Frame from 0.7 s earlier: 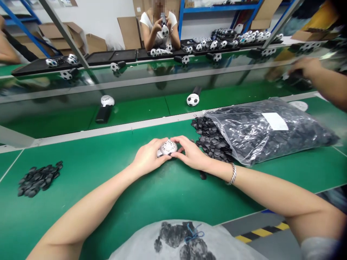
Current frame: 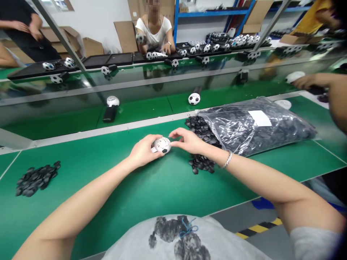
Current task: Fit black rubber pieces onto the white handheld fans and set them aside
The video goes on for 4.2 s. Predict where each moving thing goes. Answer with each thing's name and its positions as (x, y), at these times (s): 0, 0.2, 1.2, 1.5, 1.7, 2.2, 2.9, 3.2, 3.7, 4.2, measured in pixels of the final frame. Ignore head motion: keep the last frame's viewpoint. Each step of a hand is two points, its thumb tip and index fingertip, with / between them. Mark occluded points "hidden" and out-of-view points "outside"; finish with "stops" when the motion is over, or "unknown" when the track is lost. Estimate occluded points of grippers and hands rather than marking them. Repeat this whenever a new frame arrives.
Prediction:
white soccer-ball fan with black handle: (162, 146) (157, 136) (158, 141) (158, 141) (158, 142) (161, 146) (160, 148) (160, 147) (162, 147) (159, 146)
left hand: (162, 152)/(162, 137) (152, 142)/(158, 128) (167, 148)/(160, 135) (166, 147)/(160, 136) (165, 150)/(162, 136) (166, 157)/(169, 141) (160, 157)/(167, 142) (168, 156)/(169, 143) (165, 154)/(168, 142) (161, 155)/(166, 143)
right hand: (172, 145)/(171, 139) (183, 144)/(182, 144) (167, 145)/(168, 145) (165, 146)/(168, 144) (169, 143)/(171, 141) (185, 141)/(187, 141) (170, 150)/(167, 150) (168, 151)/(166, 151) (165, 152)/(166, 140) (185, 148)/(185, 148)

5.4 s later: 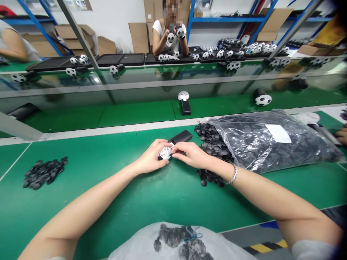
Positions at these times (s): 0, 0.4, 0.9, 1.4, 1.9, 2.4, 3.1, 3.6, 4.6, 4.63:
white soccer-ball fan with black handle: (166, 152) (166, 152) (166, 150) (163, 129) (151, 103) (208, 105) stops
white soccer-ball fan with black handle: (184, 102) (184, 102) (184, 102) (184, 102) (198, 92) (176, 143) (168, 151) (166, 152) (170, 147) (170, 147)
left hand: (166, 161)/(173, 147) (167, 161)/(173, 147) (170, 158)/(171, 146) (162, 137)/(163, 127) (159, 114)/(151, 103) (165, 149)/(167, 139) (167, 158)/(162, 135) (169, 158)/(168, 139) (163, 154)/(172, 139) (162, 153)/(172, 138)
right hand: (174, 156)/(172, 155) (176, 155)/(173, 155) (171, 154)/(172, 154) (183, 119)/(187, 112) (196, 103)/(196, 106) (196, 131)/(198, 129) (183, 152)/(181, 150) (170, 156)/(171, 156) (191, 135)/(191, 135) (190, 136)/(190, 135)

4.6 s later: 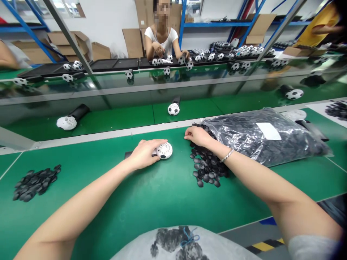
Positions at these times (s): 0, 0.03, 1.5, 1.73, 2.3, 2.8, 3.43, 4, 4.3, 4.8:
white soccer-ball fan with black handle: (163, 151) (163, 151) (161, 157) (163, 155) (161, 155) (159, 154) (161, 153) (159, 155) (158, 156) (155, 155)
left hand: (159, 158)/(168, 142) (158, 156)/(168, 141) (163, 167)/(168, 147) (166, 164)/(167, 146) (162, 164)/(168, 147) (166, 163)/(169, 149) (166, 162)/(163, 144) (157, 164)/(164, 149) (156, 164)/(165, 148) (164, 162)/(163, 148)
right hand: (186, 137)/(187, 137) (186, 138)/(186, 137) (182, 144)/(182, 145) (188, 151)/(186, 150) (172, 157)/(171, 158) (167, 160)/(168, 160) (191, 133)/(192, 133) (190, 142)/(189, 141) (172, 157)/(170, 157) (162, 159)/(161, 154)

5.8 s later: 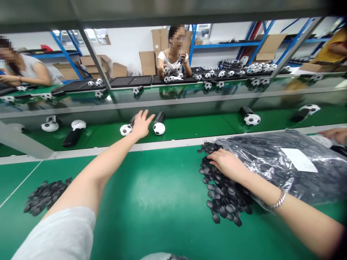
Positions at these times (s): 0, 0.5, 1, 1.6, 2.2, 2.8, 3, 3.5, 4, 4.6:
white soccer-ball fan with black handle: (159, 127) (173, 129) (166, 162) (181, 177) (179, 177) (178, 176) (178, 174) (174, 176) (174, 177) (171, 179)
left hand: (147, 129)/(152, 116) (165, 134)/(165, 131) (160, 179)/(159, 167) (173, 179)/(185, 160) (179, 180)/(176, 156) (181, 181)/(178, 158) (180, 181)/(178, 159) (160, 170)/(177, 162) (176, 187)/(177, 159) (176, 185)/(176, 164)
right hand: (210, 160)/(208, 160) (210, 160)/(203, 159) (202, 173)/(201, 174) (199, 174)/(195, 173) (189, 175)/(189, 175) (180, 179)/(183, 173) (180, 175)/(182, 167) (200, 150)/(198, 150) (182, 180)/(178, 180) (175, 180)/(173, 168)

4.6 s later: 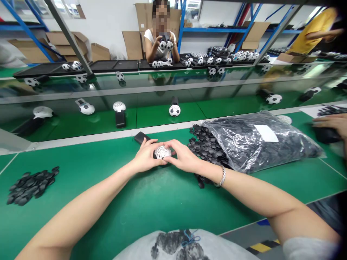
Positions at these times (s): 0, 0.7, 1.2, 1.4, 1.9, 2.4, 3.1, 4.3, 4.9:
white soccer-ball fan with black handle: (162, 152) (166, 154) (164, 155) (161, 154) (161, 151) (167, 153) (163, 156) (159, 148) (213, 108)
left hand: (167, 163)/(167, 145) (165, 165)/(167, 146) (169, 166)/(171, 150) (170, 164)/(171, 151) (168, 163)/(170, 149) (166, 162)/(164, 147) (158, 163)/(167, 149) (163, 159)/(164, 150) (153, 104)/(154, 101)
right hand: (165, 158)/(164, 148) (187, 147)/(185, 147) (169, 160)/(166, 162) (167, 160)/(165, 162) (166, 161)/(165, 152) (187, 141)/(186, 142) (174, 155)/(172, 155) (163, 158)/(165, 154) (193, 151)/(192, 150)

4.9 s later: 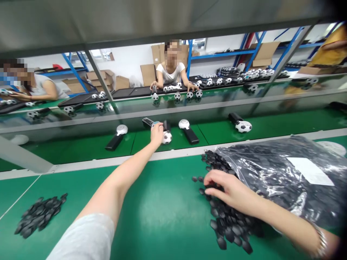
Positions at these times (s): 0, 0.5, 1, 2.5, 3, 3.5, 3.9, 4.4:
white soccer-ball fan with black handle: (150, 123) (161, 126) (166, 123) (175, 191) (175, 189) (171, 187) (174, 193) (173, 192)
left hand: (163, 128)/(164, 125) (159, 131)/(163, 122) (161, 130)/(163, 122) (179, 204)/(179, 178) (178, 201)/(177, 178) (159, 189)/(177, 174) (162, 194)/(181, 180) (183, 210)/(179, 178)
right hand: (208, 190)/(207, 188) (212, 189)/(205, 191) (218, 186)/(209, 184) (180, 201)/(183, 196) (179, 200)/(182, 190) (207, 181)/(204, 181) (203, 181)/(199, 179) (183, 203)/(181, 203)

